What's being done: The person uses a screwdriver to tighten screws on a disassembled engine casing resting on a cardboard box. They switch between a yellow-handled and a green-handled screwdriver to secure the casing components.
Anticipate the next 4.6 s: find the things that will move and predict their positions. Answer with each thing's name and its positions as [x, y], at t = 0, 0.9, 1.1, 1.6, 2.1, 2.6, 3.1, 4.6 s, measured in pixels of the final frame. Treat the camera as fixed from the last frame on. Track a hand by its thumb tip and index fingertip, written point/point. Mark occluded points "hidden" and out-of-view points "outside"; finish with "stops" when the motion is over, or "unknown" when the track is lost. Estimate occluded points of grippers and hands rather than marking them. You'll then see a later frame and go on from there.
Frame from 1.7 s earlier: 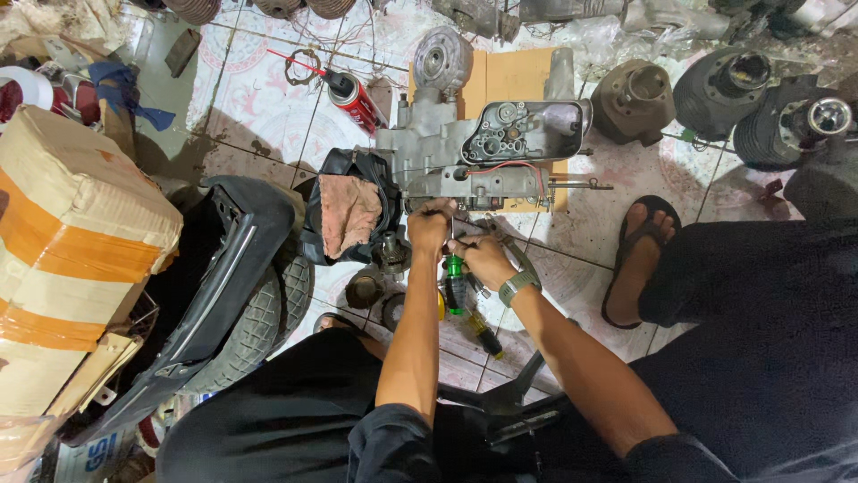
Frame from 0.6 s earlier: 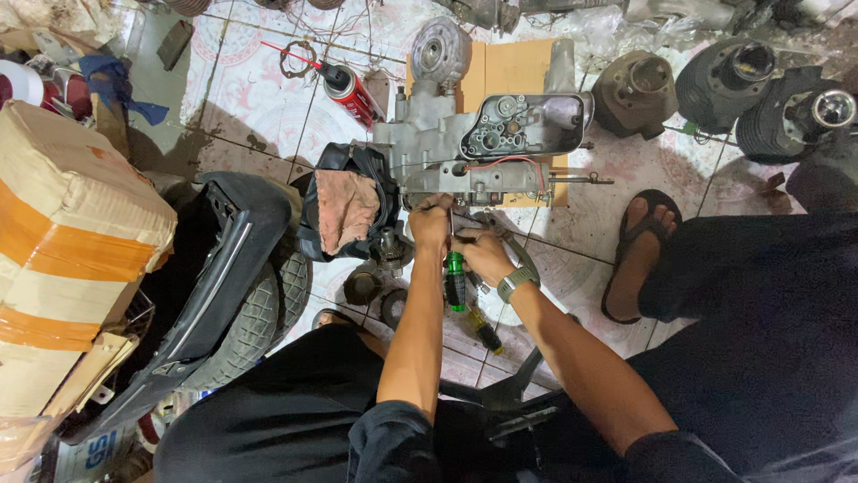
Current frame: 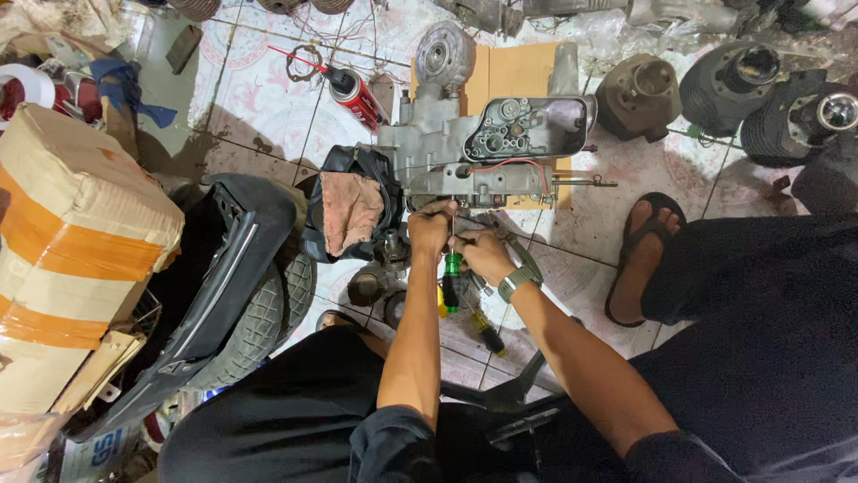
green-handled screwdriver: [452, 262] [514, 272] [541, 264] [536, 267] [519, 275] [506, 269] stops
left hand: [455, 203]/[453, 201] [446, 222]/[443, 220] [466, 249]/[463, 251] [486, 262]/[474, 264] [476, 248]/[482, 264] [525, 286]/[507, 279] stops
right hand: [448, 239]/[450, 245] [482, 258]/[492, 258] [521, 245]/[524, 246] [512, 250]/[518, 252] [496, 254]/[502, 258] [501, 236]/[499, 239] [494, 237]/[491, 239] [491, 238]/[488, 246]

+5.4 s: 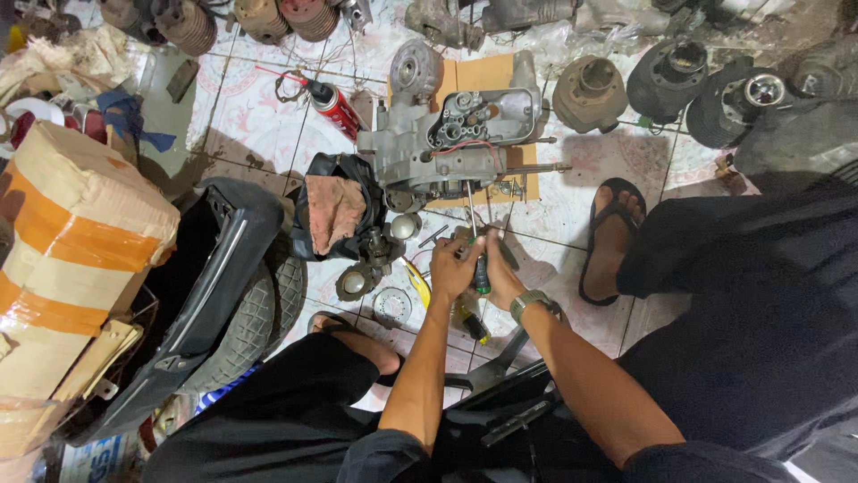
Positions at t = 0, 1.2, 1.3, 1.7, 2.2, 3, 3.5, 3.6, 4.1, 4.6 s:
left hand: [482, 239]/[473, 250] [411, 180]/[405, 152] [410, 180]/[405, 152] [411, 183]/[405, 152] [411, 181]/[406, 155] [476, 208]/[467, 207] [471, 207]/[471, 208] [471, 208]/[472, 209] [475, 208]/[474, 209] [479, 208]/[473, 209]
right hand: [491, 221]/[467, 251] [465, 231]/[456, 254] [466, 233]/[458, 254] [457, 238]/[462, 253] [466, 243]/[477, 247] [466, 231]/[470, 230] [468, 222]/[466, 224] [468, 222]/[468, 224] [468, 228]/[469, 225] [464, 233]/[469, 230]

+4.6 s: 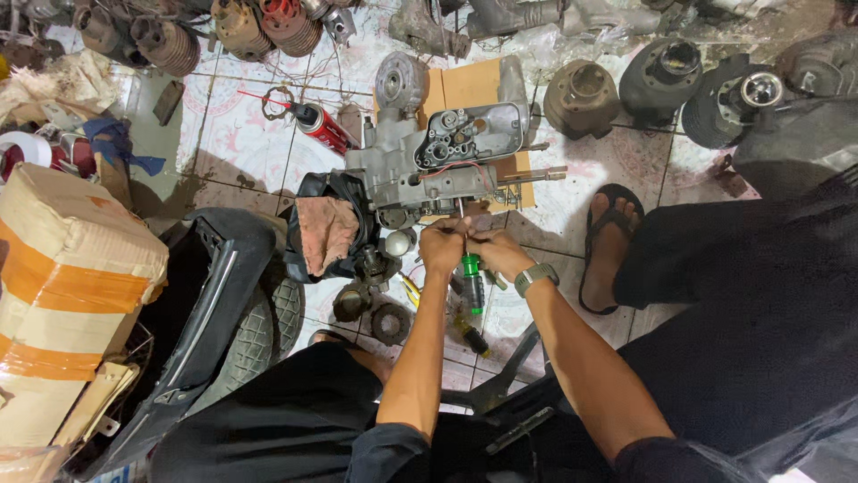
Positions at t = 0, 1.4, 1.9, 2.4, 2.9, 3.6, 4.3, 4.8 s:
green-handled screwdriver: [471, 263] [466, 264] [468, 264] [474, 270] hidden hidden [488, 290] [508, 277]
left hand: [469, 223]/[464, 223] [462, 218]/[453, 217] [461, 213]/[451, 204] [463, 206]/[451, 210] [459, 208]/[450, 212] [461, 216]/[457, 211] [447, 237]/[442, 236] [439, 261]/[439, 259]
right hand: [456, 249]/[461, 245] [470, 249]/[473, 242] [469, 250]/[467, 248] [464, 247]/[469, 249] [460, 243]/[466, 251] [464, 252]/[468, 257] [480, 272]/[479, 276] [485, 257]/[492, 263]

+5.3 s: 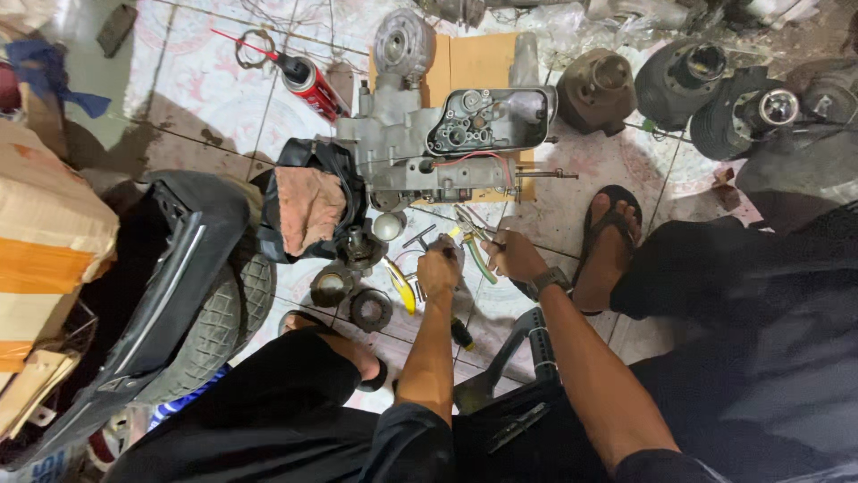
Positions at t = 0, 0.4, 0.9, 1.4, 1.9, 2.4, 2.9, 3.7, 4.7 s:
green-handled screwdriver: [509, 262] [506, 264] [511, 280] [527, 250] [528, 240] [528, 220] [519, 228] [466, 257] [475, 248]
round stator plate with coils and wires: hidden hidden hidden [461, 206] [460, 202] [455, 201] [453, 212] [447, 236] [455, 239]
left hand: [449, 252]/[448, 253] [446, 252]/[450, 247] [416, 221]/[431, 236] [427, 197]/[421, 203] [434, 189]/[423, 194] [434, 186]/[421, 188] [436, 205]/[419, 198] [433, 225]/[427, 219] [426, 168]/[428, 165]
right hand: [482, 245]/[490, 254] [482, 243]/[489, 253] [492, 255]/[490, 247] [506, 252]/[511, 226] [505, 237]/[507, 214] [520, 229]/[520, 219] [502, 238]/[506, 215] [451, 263]/[456, 232] [463, 260]/[470, 229]

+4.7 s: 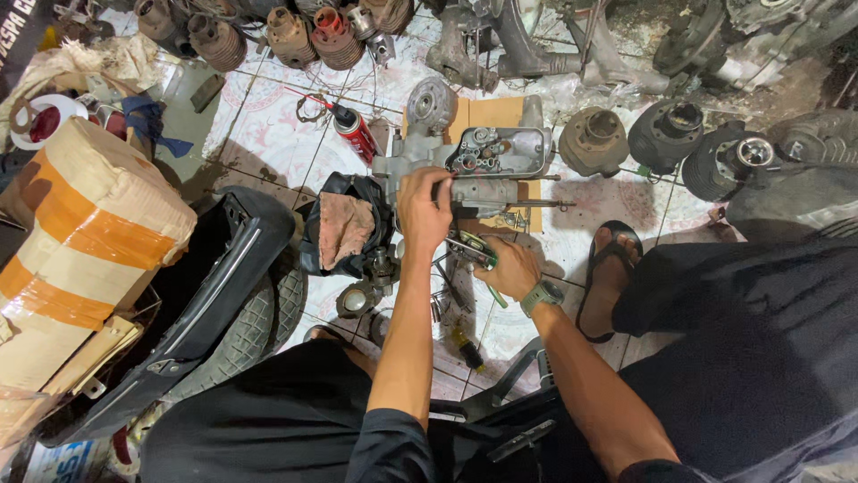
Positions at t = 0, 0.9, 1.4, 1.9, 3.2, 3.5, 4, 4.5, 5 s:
green-handled screwdriver: [488, 259] [488, 254] [491, 257] [505, 256] [453, 315] [421, 293] [479, 282] [476, 278] [469, 246]
round stator plate with coils and wires: [471, 251] [476, 248] [476, 252] [486, 253] [441, 326] [434, 303] [454, 300] [449, 295] [428, 255]
left hand: [447, 178]/[450, 176] [449, 182]/[453, 171] [416, 194]/[419, 197] [461, 219]/[460, 214] [417, 302]/[416, 307] [405, 284]/[402, 279] [434, 296]/[421, 270] [444, 302]/[425, 275] [431, 257]/[405, 234]
right hand: [477, 267]/[484, 243] [480, 268]/[489, 235] [483, 271]/[487, 239] [492, 271]/[493, 253] [446, 342]/[443, 308] [441, 330]/[447, 286] [465, 302]/[469, 274] [459, 297]/[460, 269] [447, 259]/[438, 217]

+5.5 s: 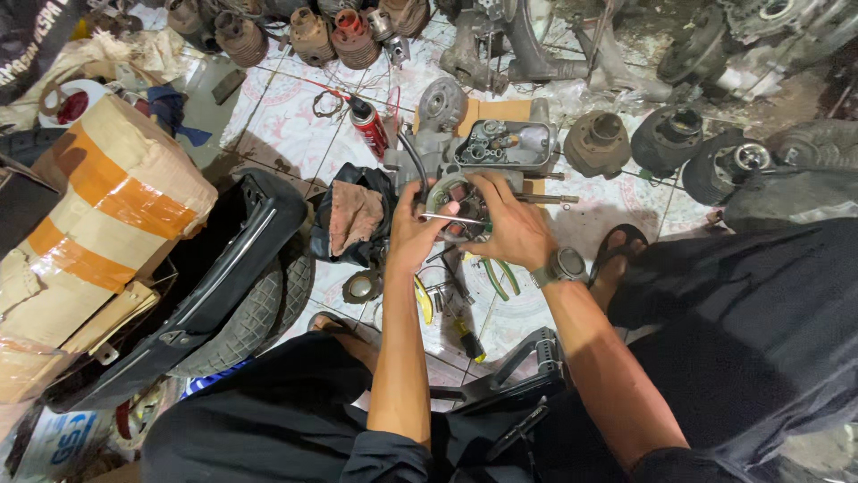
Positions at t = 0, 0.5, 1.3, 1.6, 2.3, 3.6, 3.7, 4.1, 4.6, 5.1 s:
green-handled screwdriver: [483, 224] [590, 176] [607, 215] [598, 210] [578, 215] [532, 272] [528, 271] [519, 281] [521, 275] [508, 261]
round stator plate with coils and wires: [457, 208] [581, 158] [606, 204] [598, 201] [577, 209] [573, 217] stops
left hand: [464, 203]/[442, 182] [554, 157]/[548, 133] [577, 224]/[581, 212] [573, 223]/[577, 213] [540, 234]/[542, 224] [459, 281]/[461, 277] [461, 285]/[464, 279] [473, 276]/[469, 273] [471, 274]/[468, 276] [452, 240]/[455, 238]
right hand: [464, 251]/[466, 176] [555, 193]/[608, 133] [586, 220]/[636, 209] [582, 203]/[621, 207] [563, 214]/[600, 208] [522, 277]/[527, 281] [517, 275]/[521, 281] [506, 279]/[511, 283] [506, 267]/[508, 278] [504, 266]/[498, 263]

